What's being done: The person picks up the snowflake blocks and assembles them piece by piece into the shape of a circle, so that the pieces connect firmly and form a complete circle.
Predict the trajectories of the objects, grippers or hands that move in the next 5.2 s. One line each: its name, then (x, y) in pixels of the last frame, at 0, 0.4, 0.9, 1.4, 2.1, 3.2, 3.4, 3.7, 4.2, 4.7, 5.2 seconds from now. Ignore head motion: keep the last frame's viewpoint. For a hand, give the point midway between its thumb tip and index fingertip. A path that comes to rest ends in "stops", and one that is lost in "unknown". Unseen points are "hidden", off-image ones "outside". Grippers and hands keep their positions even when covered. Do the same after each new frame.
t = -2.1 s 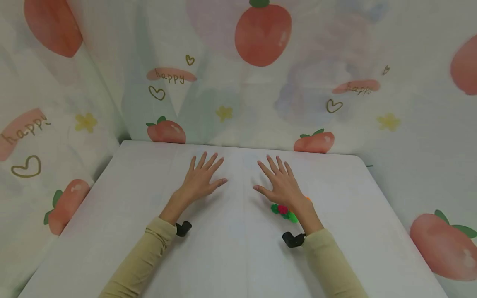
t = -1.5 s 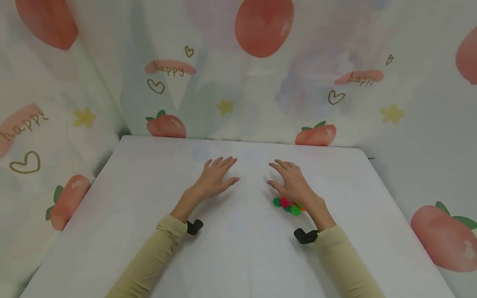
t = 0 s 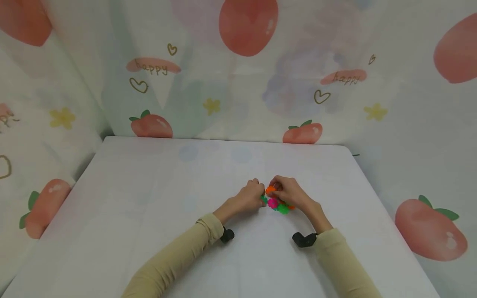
dark green snowflake block: (264, 199) (249, 194) (234, 189) (229, 187) (230, 189) (221, 192) stops
orange snowflake block: (271, 190) (260, 188) (242, 185) (236, 185) (237, 185) (226, 186) stops
pink snowflake block: (273, 203) (273, 203) (273, 203) (273, 203) (273, 203) (271, 202) (270, 203) (266, 198) (253, 186) (237, 185) (235, 185)
left hand: (272, 200) (259, 194) (242, 188) (237, 186) (242, 185) (233, 187) stops
right hand: (278, 190) (269, 186) (252, 183) (245, 182) (246, 182) (278, 201) (279, 203) (274, 197) (261, 185) (247, 185) (244, 186)

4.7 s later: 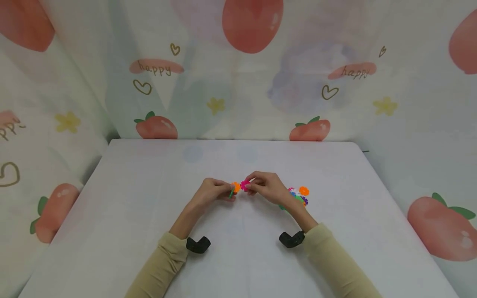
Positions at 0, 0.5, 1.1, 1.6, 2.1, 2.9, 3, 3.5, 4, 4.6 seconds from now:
orange snowflake block: hidden hidden hidden hidden (283, 196) (270, 186) (265, 183) (246, 181) (243, 180) (241, 182)
right hand: (255, 185) (252, 186) (251, 184) (258, 183) (284, 190) (278, 186) (273, 183) (254, 178) (251, 178) (249, 178)

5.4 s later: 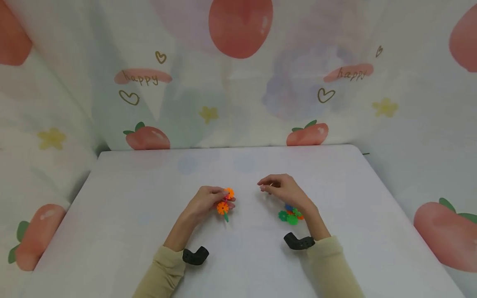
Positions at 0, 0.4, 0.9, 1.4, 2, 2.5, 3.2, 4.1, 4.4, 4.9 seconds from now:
dark green snowflake block: (226, 218) (224, 215) (222, 215) (224, 218) (228, 221) (229, 221) (241, 227) (238, 221) stops
orange snowflake block: (223, 208) (221, 205) (219, 206) (221, 208) (225, 211) (227, 211) (234, 220) (229, 217) stops
pink snowflake block: (227, 199) (224, 197) (222, 198) (225, 200) (228, 203) (230, 203) (234, 212) (228, 210) stops
orange snowflake block: (230, 194) (227, 191) (226, 192) (229, 194) (233, 196) (234, 198) (235, 203) (228, 203) stops
orange snowflake block: (304, 200) (304, 200) (302, 196) (274, 189) (246, 194) (241, 196) (238, 198) (231, 195) stops
left hand: (237, 193) (234, 192) (234, 192) (236, 194) (241, 196) (241, 196) (244, 202) (239, 198) stops
right hand: (269, 187) (305, 190) (310, 196) (283, 186) (256, 192) (251, 195) (249, 195) (269, 194) (287, 197) (297, 204)

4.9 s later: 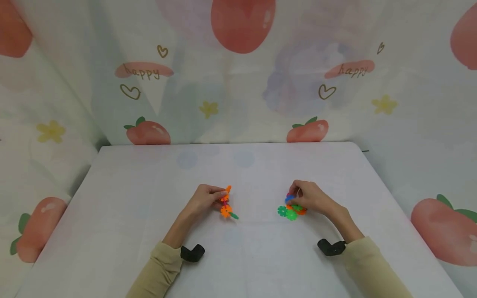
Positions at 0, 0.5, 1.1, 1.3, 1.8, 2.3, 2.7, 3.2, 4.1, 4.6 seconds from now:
dark green snowflake block: (234, 216) (234, 217) (235, 218) (235, 218) (233, 222) (231, 226) (244, 231) stops
orange snowflake block: (226, 211) (226, 212) (227, 212) (227, 213) (226, 215) (225, 218) (237, 224) stops
pink snowflake block: (225, 204) (225, 204) (226, 205) (227, 205) (226, 207) (225, 211) (234, 216) (232, 218) stops
orange snowflake block: (224, 198) (225, 198) (227, 198) (226, 199) (225, 200) (226, 204) (232, 208) (229, 210) stops
orange snowflake block: (228, 190) (229, 190) (230, 190) (231, 191) (230, 193) (231, 196) (235, 201) (233, 202) (231, 202) (229, 201)
blue snowflake block: (289, 199) (273, 191) (244, 185) (239, 185) (236, 188) (236, 192) (238, 195) (234, 195) (232, 195) (230, 194)
light green snowflake block: (297, 207) (297, 207) (297, 207) (297, 207) (297, 207) (297, 207) (297, 207) (297, 207) (274, 201) (249, 194)
left hand: (235, 193) (235, 194) (237, 193) (238, 193) (238, 195) (238, 197) (244, 198) (242, 196) stops
right hand: (297, 199) (282, 190) (254, 182) (248, 183) (244, 185) (243, 188) (245, 188) (255, 188) (282, 198) (262, 191)

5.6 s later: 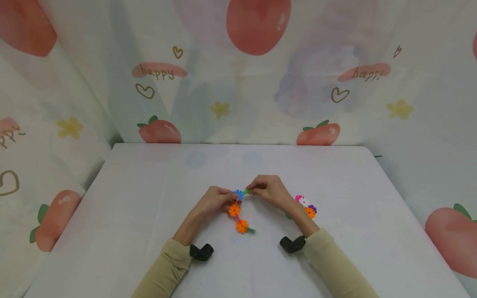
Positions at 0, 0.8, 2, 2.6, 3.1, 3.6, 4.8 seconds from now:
dark green snowflake block: (252, 230) (263, 226) (259, 224) (258, 224) stops
orange snowflake block: (242, 226) (254, 226) (250, 226) stops
light green snowflake block: (246, 192) (242, 192) (238, 192) stops
dark green snowflake block: (288, 216) hidden (290, 214) (275, 202) (262, 191) (248, 185) (241, 190)
right hand: (256, 191) (251, 190) (297, 212) (283, 199) (268, 188) (257, 183) (249, 185)

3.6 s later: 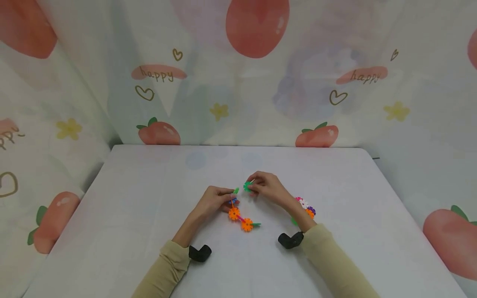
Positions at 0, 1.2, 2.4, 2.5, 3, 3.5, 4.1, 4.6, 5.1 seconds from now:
orange snowflake block: (233, 206) (231, 207) (230, 215) stops
light green snowflake block: (236, 191) (235, 195) (232, 199) stops
dark green snowflake block: (247, 186) (241, 192) (237, 193) stops
white snowflake block: (304, 204) (304, 204) hidden hidden hidden (302, 201) (299, 194) (278, 192) (258, 191)
right hand: (256, 185) (248, 186) (259, 188) (264, 189) (292, 197) (307, 201) (306, 193) (288, 190) (268, 190)

